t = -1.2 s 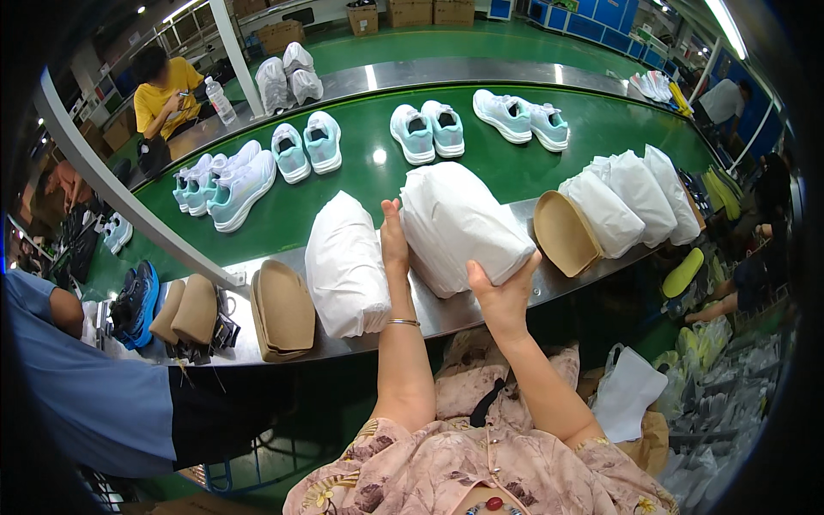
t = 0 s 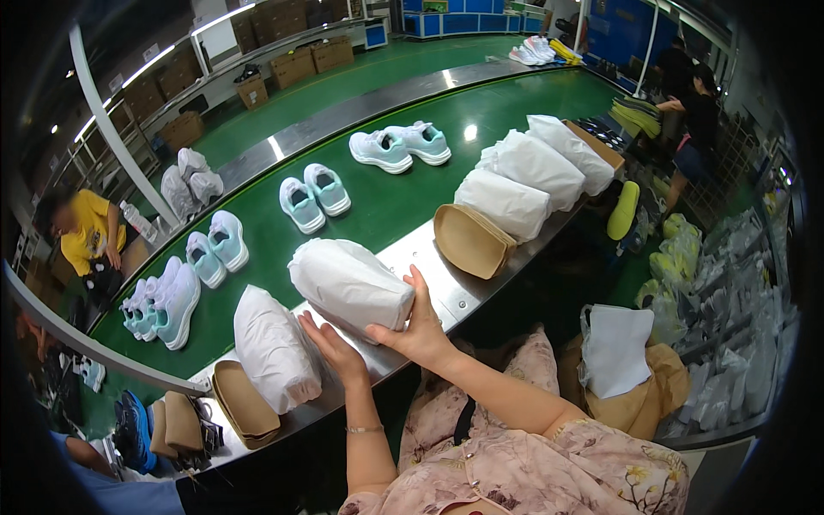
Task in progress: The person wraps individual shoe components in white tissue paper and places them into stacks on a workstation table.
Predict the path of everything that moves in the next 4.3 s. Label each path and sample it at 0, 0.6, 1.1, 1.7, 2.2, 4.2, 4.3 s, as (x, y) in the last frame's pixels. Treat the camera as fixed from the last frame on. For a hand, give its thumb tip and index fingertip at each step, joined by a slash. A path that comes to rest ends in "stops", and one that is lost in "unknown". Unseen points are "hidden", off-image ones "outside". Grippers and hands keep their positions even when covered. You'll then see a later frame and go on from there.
large white tissue-wrapped bundle: (350, 286) (352, 291) (310, 317) (333, 316) stops
stack of brown cardboard inserts: (471, 241) (471, 241) (471, 241) (470, 242) (417, 285) (462, 299) (462, 299)
left hand: (323, 323)/(303, 314) (265, 428)/(239, 410) (255, 399)/(247, 372) (348, 451)/(328, 427) (411, 274)/(420, 284) (501, 288)/(496, 265) (517, 300)/(512, 275)
right hand: (371, 332)/(416, 270) (434, 247)/(408, 255) (349, 299)/(339, 304) (501, 247)/(508, 230) (438, 318)/(445, 288) unknown

